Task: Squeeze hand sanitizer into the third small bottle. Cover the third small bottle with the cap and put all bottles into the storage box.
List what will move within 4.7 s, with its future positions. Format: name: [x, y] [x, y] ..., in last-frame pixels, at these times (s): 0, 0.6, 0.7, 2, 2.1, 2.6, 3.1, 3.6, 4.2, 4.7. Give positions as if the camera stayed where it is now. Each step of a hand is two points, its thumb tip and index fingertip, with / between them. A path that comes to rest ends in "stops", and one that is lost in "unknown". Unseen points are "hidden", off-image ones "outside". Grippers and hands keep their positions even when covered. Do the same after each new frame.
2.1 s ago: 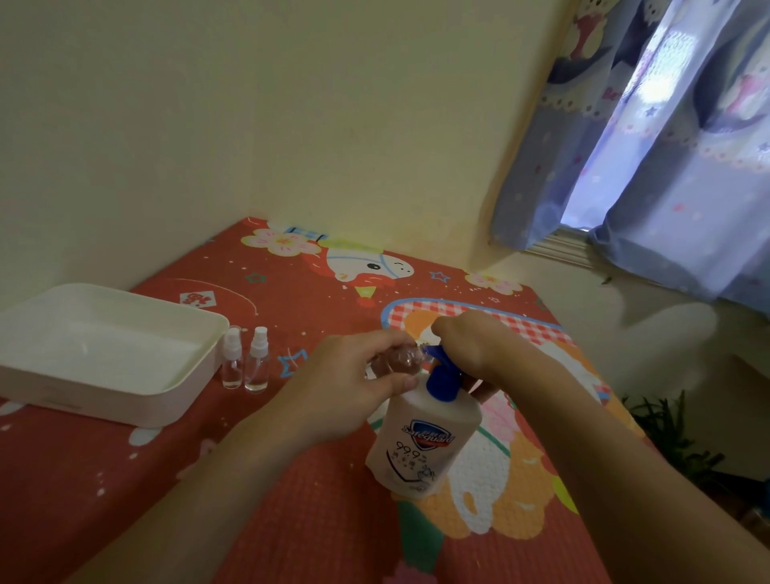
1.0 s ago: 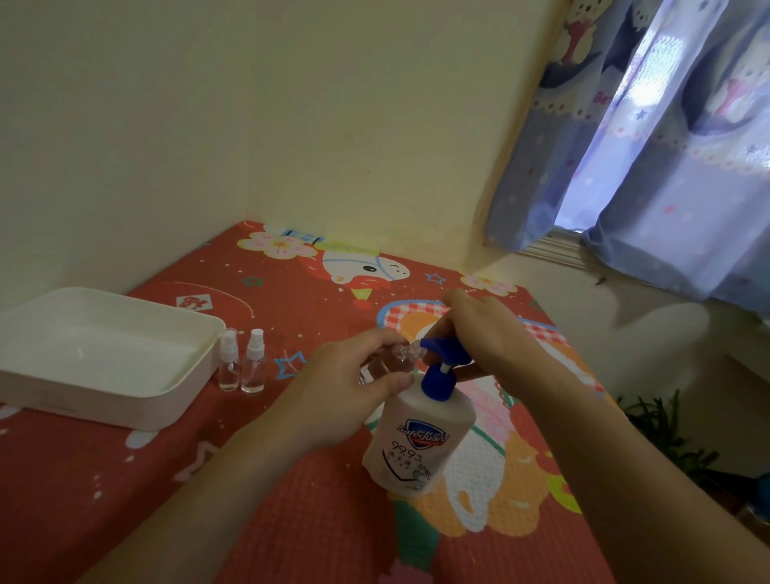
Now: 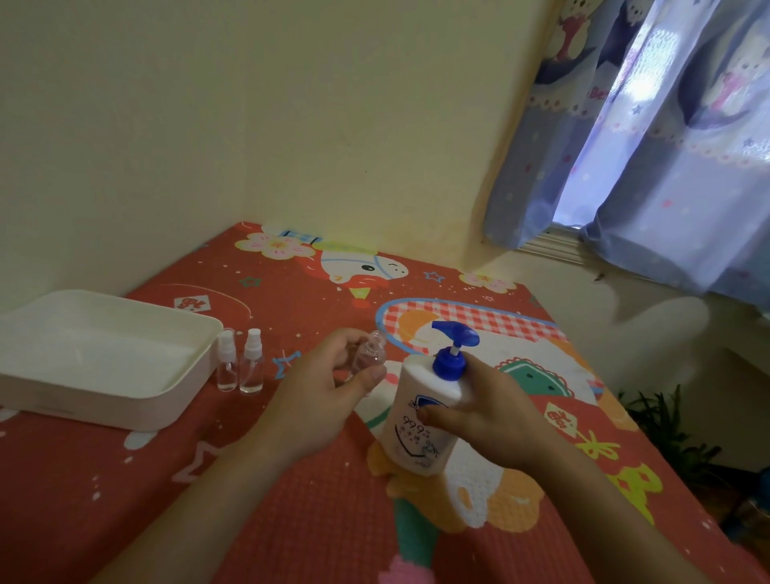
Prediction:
white hand sanitizer bottle with blue pump: [428, 409] [458, 380] [458, 381] [387, 358] stops
small clear spray bottle: [366, 358] [337, 356] [334, 354] [250, 364] [248, 364] [257, 366] [253, 371] [263, 380] stops
white spray cap with tube: hidden hidden hidden [309, 383] [313, 378] [320, 322] [298, 333] [279, 350] stops
left hand: [381, 366]/[380, 344] [352, 363]/[348, 345] [349, 360]/[346, 343] [281, 370]/[265, 347] [278, 370]/[263, 349] [281, 370]/[270, 344] [277, 369]/[269, 347] [286, 381]/[279, 346] stops
right hand: [421, 409]/[430, 362] [453, 376]/[471, 341] [452, 372]/[474, 338] [307, 377]/[313, 376] [312, 375]/[315, 370] [336, 312]/[325, 319] [294, 335]/[294, 322] [278, 354]/[270, 347] [265, 362]/[269, 339] [264, 367]/[262, 330]

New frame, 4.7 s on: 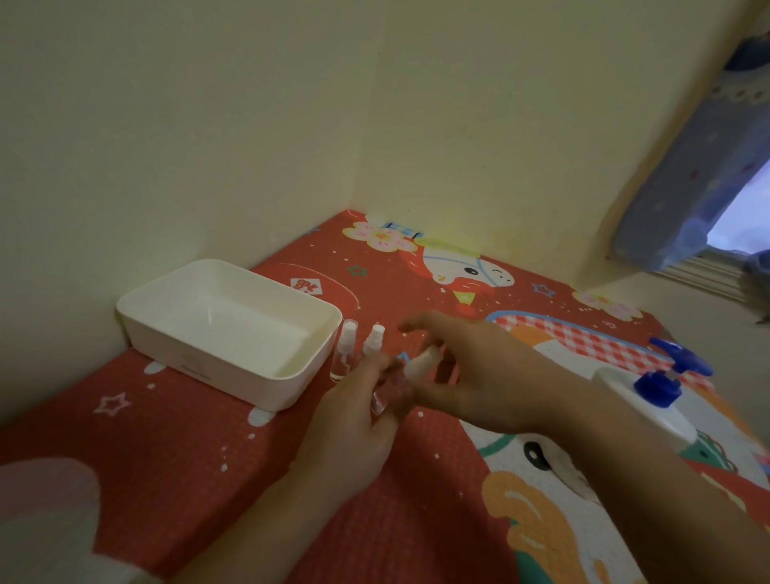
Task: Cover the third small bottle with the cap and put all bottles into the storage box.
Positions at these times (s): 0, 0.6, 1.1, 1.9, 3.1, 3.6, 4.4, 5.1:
white spray cap with tube: [422, 364] [426, 372] [420, 364] [416, 343] [402, 347] stops
left hand: [412, 391]/[412, 356] [415, 398]/[411, 363] [419, 392]/[423, 361] [415, 380]/[410, 356] [379, 372]/[375, 357] [424, 408]/[421, 386] [445, 437]/[444, 417] [551, 445]/[541, 421]
right hand: [401, 375]/[397, 332] [408, 373]/[409, 369] [409, 379]/[412, 372] [401, 356]/[409, 367] [403, 347]/[407, 338] [458, 391]/[457, 377] [512, 471]/[507, 458] [630, 489]/[635, 484]

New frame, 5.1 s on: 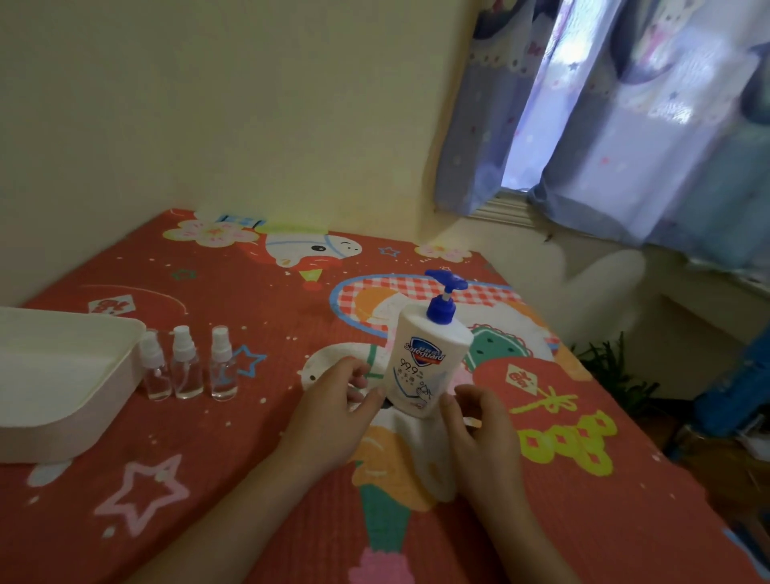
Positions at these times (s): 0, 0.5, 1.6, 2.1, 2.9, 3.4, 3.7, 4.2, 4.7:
white hand sanitizer bottle with blue pump: [425, 355] [430, 351] [314, 301] [89, 233] outside outside outside stops
left hand: [381, 383]/[373, 366] [423, 335]/[405, 287] [322, 282]/[305, 234] [129, 214]/[76, 172] outside outside outside outside outside
right hand: [445, 395]/[449, 390] [438, 348]/[464, 308] [340, 284]/[344, 220] [141, 210]/[126, 140] outside outside outside outside outside

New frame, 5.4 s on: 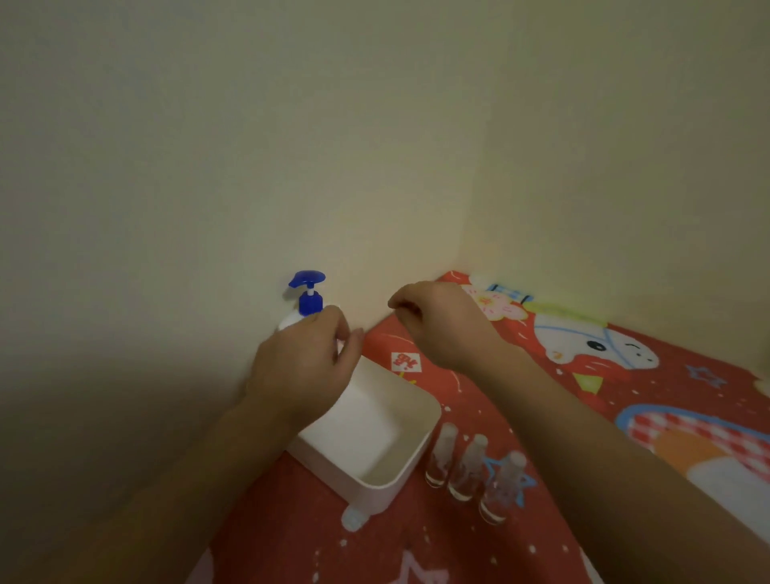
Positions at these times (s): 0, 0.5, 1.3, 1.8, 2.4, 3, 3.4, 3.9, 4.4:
small clear spray bottle: [500, 495] [500, 495] [502, 497] [506, 499] [506, 395] [411, 371] [390, 385] [375, 388] [370, 384]
white spray cap with tube: [514, 466] [514, 466] [517, 468] [520, 468] [524, 355] [417, 338] [395, 360] [379, 363] [373, 361]
small clear spray bottle: [468, 470] [468, 470] [472, 472] [476, 472] [465, 388] [386, 359] [364, 383] [358, 383] [362, 377]
left hand: [356, 327]/[339, 345] [444, 384]/[458, 384] [491, 451]/[480, 443] [497, 445]/[486, 447] [477, 354]/[473, 358] [392, 329]/[391, 332] [368, 352]/[367, 358] [362, 348]/[359, 350] [347, 360]/[352, 339]
right hand: [403, 301]/[390, 297] [492, 342]/[484, 350] [519, 466]/[515, 464] [521, 459]/[525, 483] [520, 346]/[521, 362] [414, 337]/[423, 343] [396, 364]/[403, 365] [381, 370]/[389, 366] [376, 367]/[381, 361]

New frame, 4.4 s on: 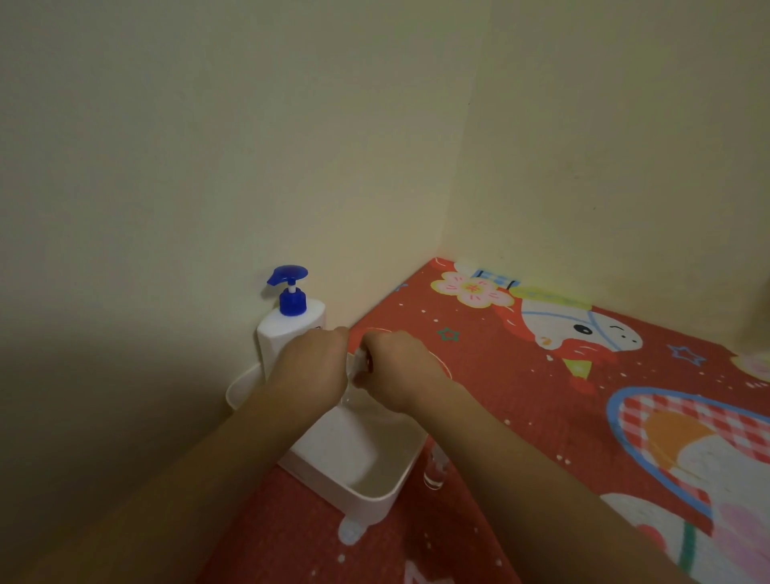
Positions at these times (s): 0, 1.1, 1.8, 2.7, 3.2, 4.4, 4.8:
small clear spray bottle: [348, 377] [337, 365] stops
small clear spray bottle: [437, 466] [437, 466] [437, 466] [437, 466] [437, 466] [444, 450] [438, 379]
left hand: [331, 360]/[335, 337] [321, 382]/[315, 380] [325, 381]/[320, 383] [323, 383]/[317, 391] [325, 346]/[319, 355] [318, 438]/[305, 427] [317, 453]/[307, 429]
right hand: [363, 367]/[368, 359] [354, 373]/[358, 358] [346, 368]/[355, 349] [346, 368]/[355, 339] [399, 331]/[408, 353] [448, 442]/[442, 407] [439, 362]/[440, 331]

